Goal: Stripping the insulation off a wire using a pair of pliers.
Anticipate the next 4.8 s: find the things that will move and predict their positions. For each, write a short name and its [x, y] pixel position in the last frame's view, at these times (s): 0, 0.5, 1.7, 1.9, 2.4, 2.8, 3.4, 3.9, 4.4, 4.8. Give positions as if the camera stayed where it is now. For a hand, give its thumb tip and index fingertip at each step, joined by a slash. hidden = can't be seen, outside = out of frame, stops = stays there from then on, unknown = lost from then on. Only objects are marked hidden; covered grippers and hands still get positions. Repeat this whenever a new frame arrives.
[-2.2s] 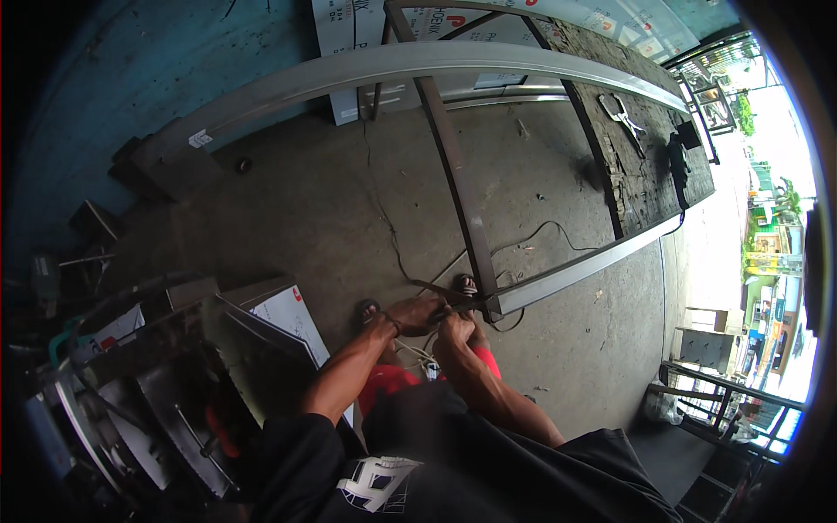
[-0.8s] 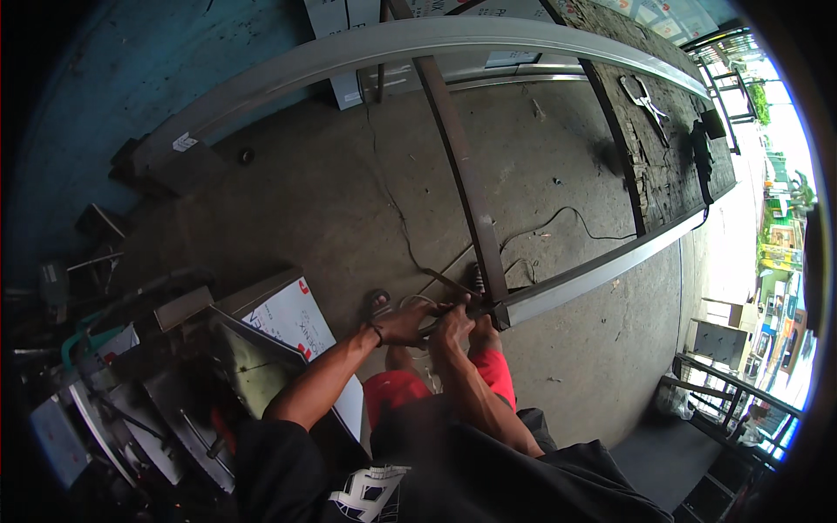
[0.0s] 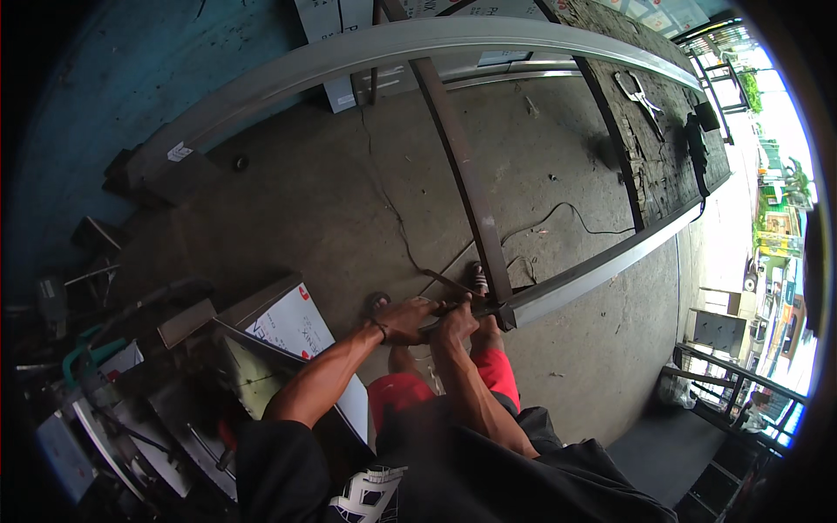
left hand: [431, 339]/[441, 302] [404, 327]/[405, 321] [399, 318]/[391, 309] [399, 316]/[388, 307] [401, 321]/[399, 317] [396, 313]/[398, 317] [400, 313]/[392, 307] [404, 317]/[400, 316] [403, 312]/[404, 321] [402, 320]/[400, 320]

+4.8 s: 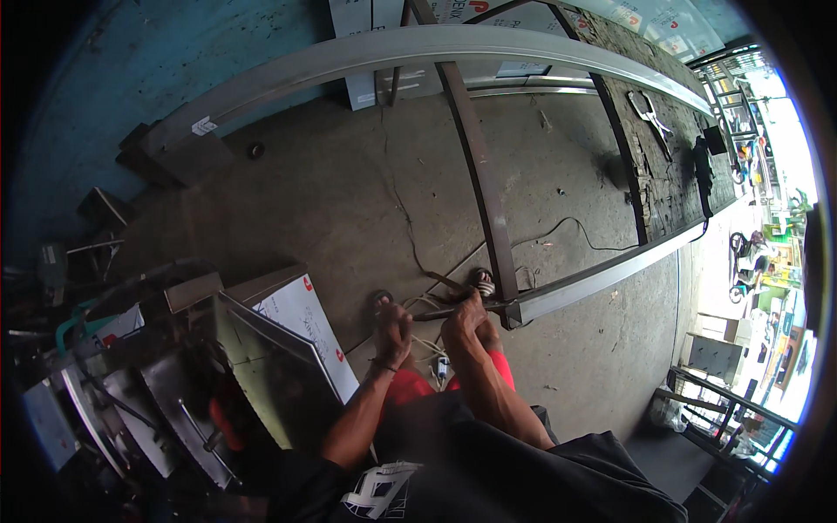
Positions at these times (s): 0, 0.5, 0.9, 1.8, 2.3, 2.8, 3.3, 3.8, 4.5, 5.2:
left hand: [407, 314]/[404, 314] [402, 317]/[397, 307] [406, 313]/[396, 307] [405, 314]/[404, 316] [429, 341]/[429, 291] [432, 328]/[445, 300] [431, 335]/[441, 305] [429, 331]/[434, 305] [431, 323]/[433, 303] [401, 314]/[399, 307]
right hand: [461, 294]/[456, 290] [460, 297]/[457, 294] [461, 298]/[458, 295] [472, 290]/[466, 291] [444, 296]/[447, 295] [468, 291]/[458, 293] stops

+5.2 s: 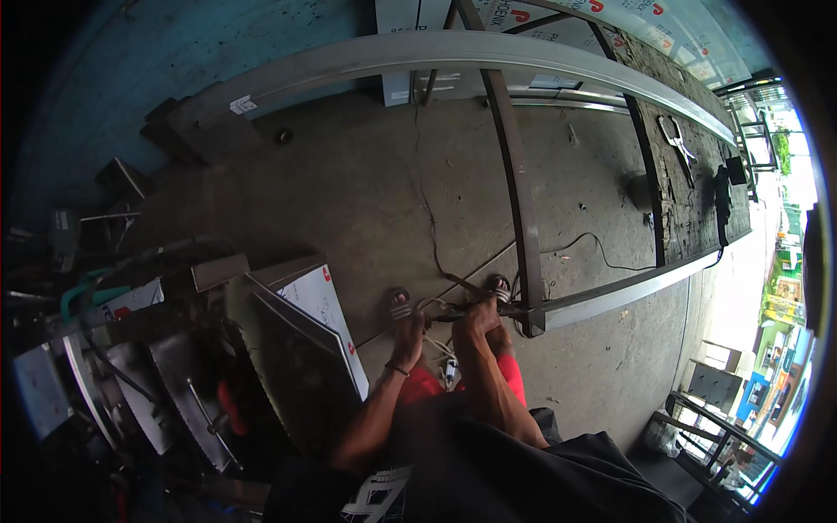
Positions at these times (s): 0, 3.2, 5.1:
left hand: [423, 313]/[420, 306] [417, 309]/[419, 329] [422, 312]/[428, 326]
right hand: [485, 292]/[480, 292] [460, 305]/[455, 308] [485, 297]/[472, 301]

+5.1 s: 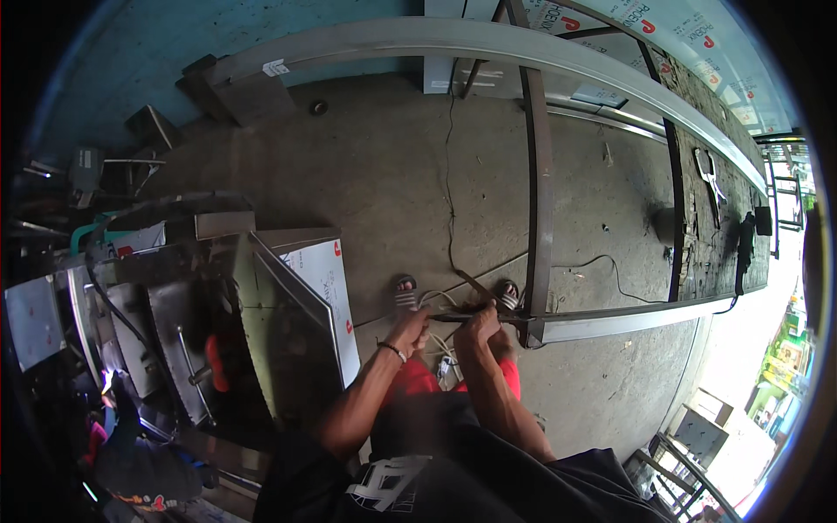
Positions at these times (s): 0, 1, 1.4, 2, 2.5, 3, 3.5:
left hand: [424, 302]/[427, 318] [454, 313]/[448, 296] [455, 309]/[437, 295] [456, 302]/[438, 302] [455, 306]/[454, 306] [453, 303]/[452, 297] [431, 295]/[411, 296]
right hand: [489, 298]/[476, 300] [494, 291]/[477, 297] [498, 295]/[477, 307] [482, 298]/[463, 299] [467, 298]/[465, 290] [470, 303]/[483, 289] [475, 299]/[489, 290]

